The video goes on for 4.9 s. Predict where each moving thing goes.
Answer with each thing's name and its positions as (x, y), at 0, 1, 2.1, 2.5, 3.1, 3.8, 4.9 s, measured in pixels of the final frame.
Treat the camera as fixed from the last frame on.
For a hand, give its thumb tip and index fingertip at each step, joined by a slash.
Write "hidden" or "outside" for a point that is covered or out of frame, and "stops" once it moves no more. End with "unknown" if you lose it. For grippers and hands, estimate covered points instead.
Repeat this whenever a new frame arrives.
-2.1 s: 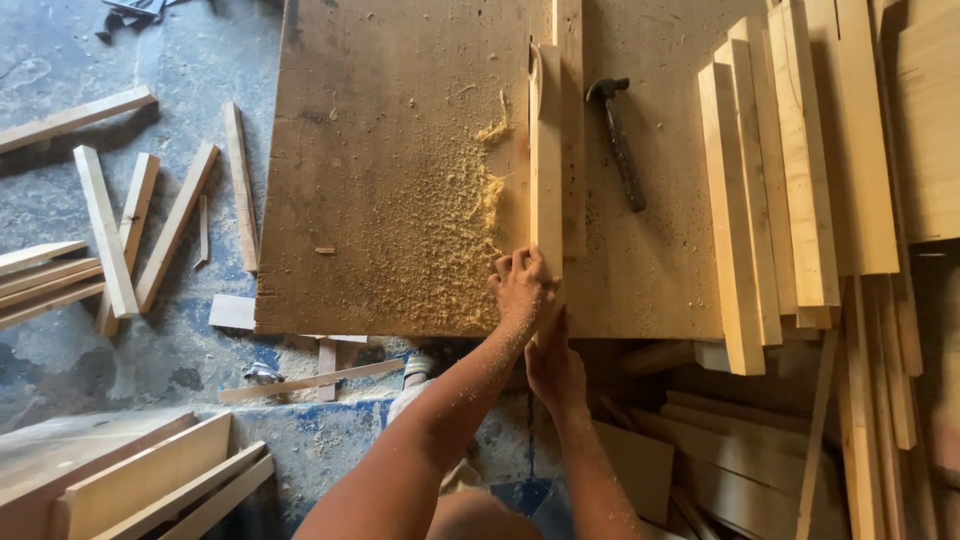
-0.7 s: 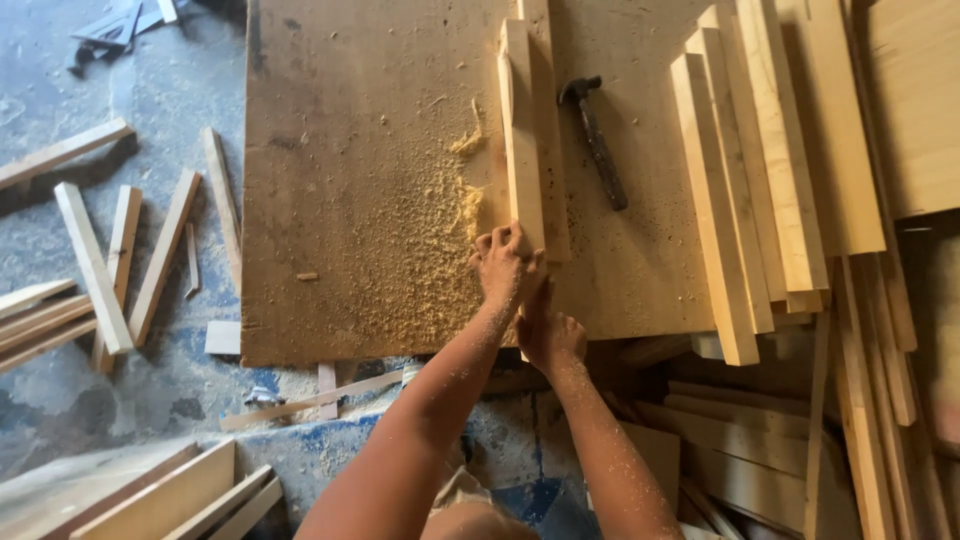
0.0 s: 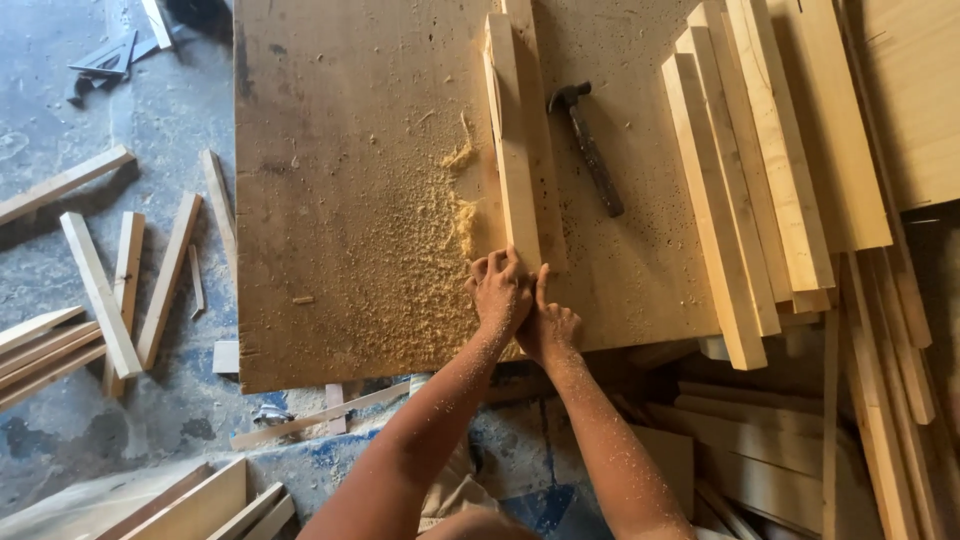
square wooden batten: (514, 168) (509, 151) (536, 128) (698, 434) (527, 376) (522, 324) (516, 286)
left hand: (536, 278)/(513, 247) (517, 265)/(508, 231) (515, 205)/(515, 154) (589, 383)/(639, 335) (540, 348)/(511, 316) (530, 319)/(501, 281) (535, 283)/(503, 249)
right hand: (523, 323)/(548, 268) (524, 281)/(537, 233) (545, 282)/(581, 223) (780, 392)/(688, 432) (537, 535)/(568, 489) (524, 497)/(559, 453) (522, 445)/(556, 402)

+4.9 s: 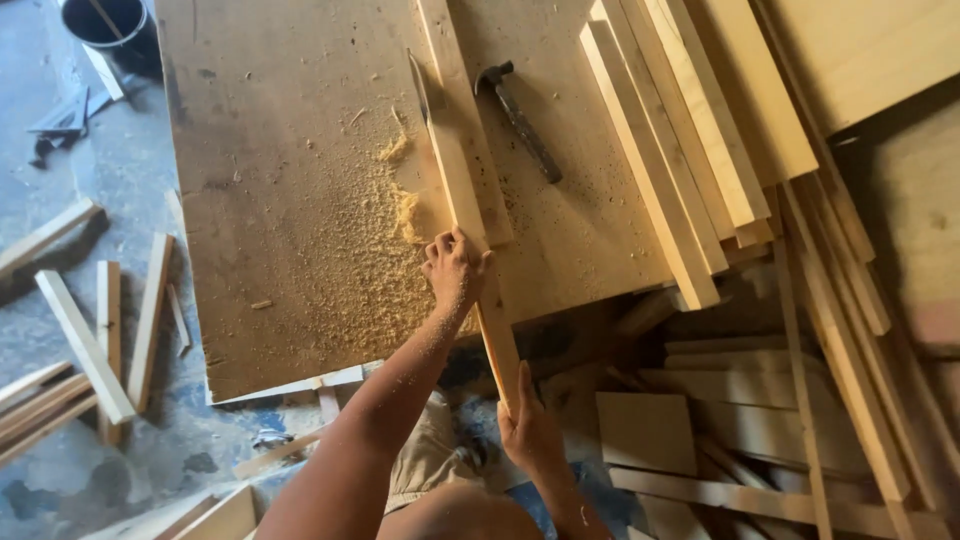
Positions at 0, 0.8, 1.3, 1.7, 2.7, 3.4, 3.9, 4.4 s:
square wooden batten: (473, 258) (479, 238) (475, 219) (470, 203) (465, 183) (461, 168) (455, 156) (452, 146)
left hand: (491, 253)/(457, 226) (508, 286)/(477, 254) (504, 264)/(471, 232) (499, 248)/(468, 218) (504, 263)/(473, 231) (499, 244)/(469, 211) (492, 250)/(471, 221) (489, 236)/(468, 208)
right hand: (499, 407)/(527, 361) (506, 382)/(528, 336) (498, 362)/(521, 318) (492, 341)/(515, 303) (488, 318)/(508, 279) (485, 301)/(503, 257) (486, 297)/(499, 247) (483, 284)/(489, 249)

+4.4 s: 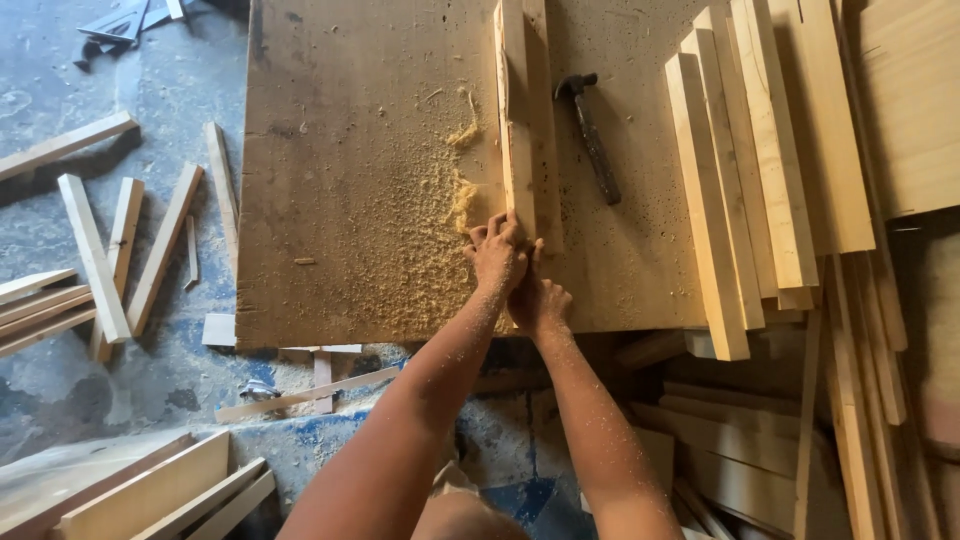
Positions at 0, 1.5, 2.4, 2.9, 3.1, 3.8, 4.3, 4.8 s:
square wooden batten: (516, 147) (179, 424) (188, 389) (163, 324) (164, 315) (166, 299) stops
square wooden batten: (706, 207) (706, 207) (675, 270) (659, 303) (658, 316) (519, 366) (512, 306) (508, 288)
thin wooden offcut strip: hidden hidden hidden outside (44, 330) (75, 307) stops
left hand: (530, 243)/(514, 211) (245, 502)/(217, 488) (216, 425)/(184, 432) (103, 347)/outside (186, 315)/(155, 324) (525, 346)/(510, 313) (539, 305)/(508, 267) (538, 286)/(505, 252)
right hand: (518, 291)/(530, 257) (599, 429)/(597, 427) unknown

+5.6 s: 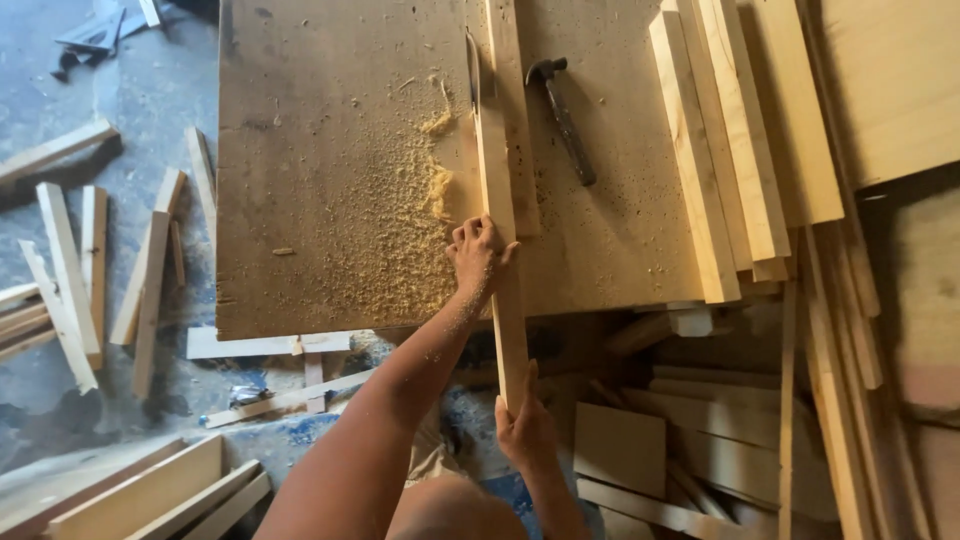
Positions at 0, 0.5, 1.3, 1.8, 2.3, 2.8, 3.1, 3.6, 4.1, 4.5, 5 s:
square wooden batten: (502, 255) (507, 246) (504, 216) (503, 199) (502, 181) (501, 170) (500, 163) (499, 155) (496, 134) (498, 127) (493, 117)
left hand: (517, 246)/(488, 216) (525, 287)/(498, 250) (522, 254)/(498, 220) (523, 269)/(499, 233) (523, 262)/(497, 226) (523, 252)/(498, 217) (521, 242)/(496, 207) (522, 257)/(500, 226) (519, 241)/(497, 208) (515, 241)/(498, 212) (507, 228)/(493, 201)
right hand: (499, 401)/(535, 361) (508, 392)/(539, 350) (502, 356)/(535, 318) (500, 334)/(531, 297) (504, 319)/(533, 288) (500, 315)/(534, 276) (501, 302)/(533, 266) (512, 302)/(532, 258) (505, 279)/(529, 232) (508, 271)/(531, 218) (508, 257)/(522, 211)

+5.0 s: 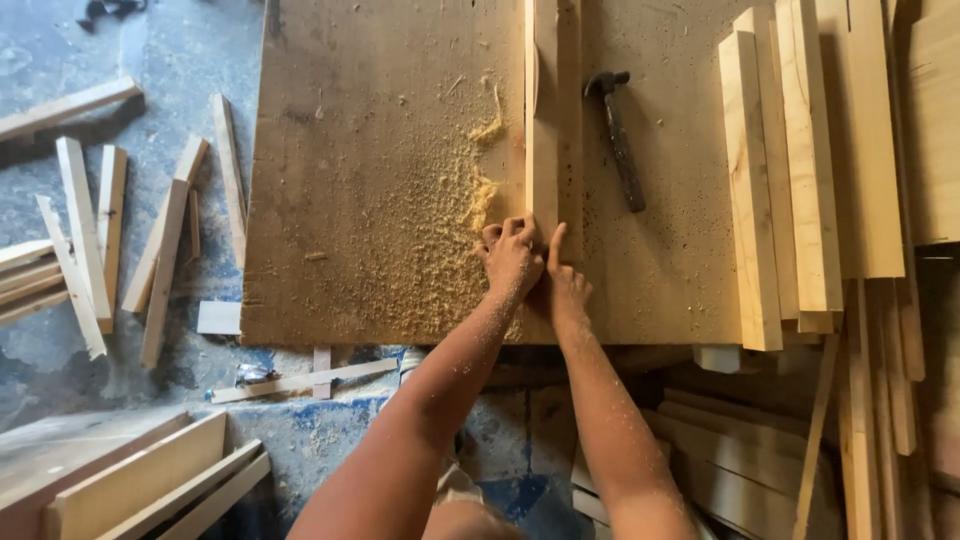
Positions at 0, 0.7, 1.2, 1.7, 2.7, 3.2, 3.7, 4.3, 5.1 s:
square wooden batten: (542, 129) (544, 117) (595, 188) (925, 331) (533, 324) (535, 305) (538, 287) (543, 273) (543, 234)
left hand: (543, 248)/(531, 217) (540, 247)/(533, 214) (550, 201)/(571, 147) (659, 431)/(678, 372) (545, 321)/(524, 281) (551, 301)/(526, 261) (554, 280)/(528, 242) (558, 316)/(535, 275) (552, 292)/(535, 248)
right hand: (539, 275)/(559, 230) (537, 273)/(559, 220) (609, 389)/(642, 306) (523, 514)/(563, 448) (518, 489)/(558, 450) (520, 467)/(560, 429) (524, 443)/(561, 408) (533, 423)/(567, 386) (532, 391)/(565, 355)

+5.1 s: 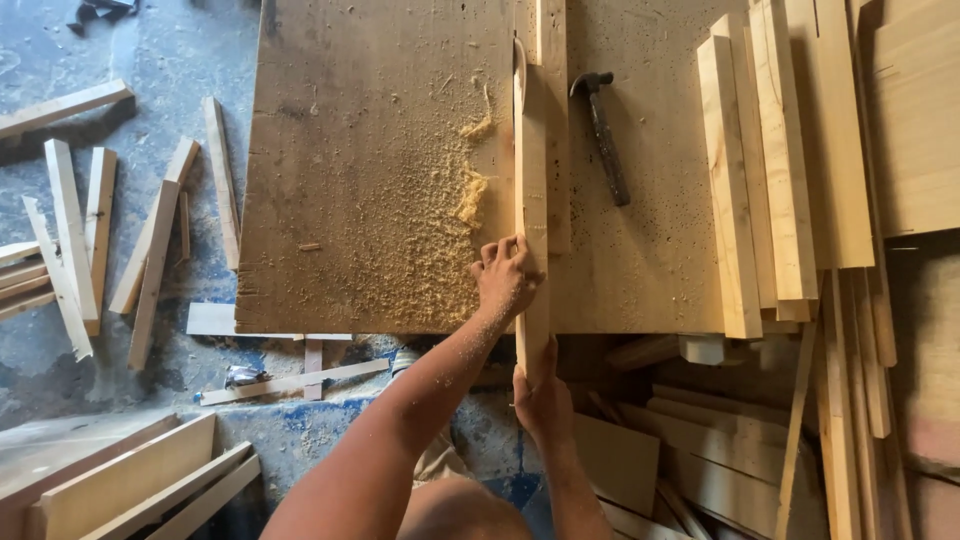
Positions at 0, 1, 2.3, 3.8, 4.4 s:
square wooden batten: (531, 222) (531, 192) (528, 164) (533, 278) (536, 396)
left hand: (540, 279)/(523, 237) (533, 244)/(523, 215) (533, 257)/(520, 227) (536, 374)/(529, 353) (448, 352)/(412, 351)
right hand: (521, 374)/(553, 339) (518, 341)/(551, 307) (520, 301)/(550, 272) (523, 432)/(546, 408) outside/(553, 489)

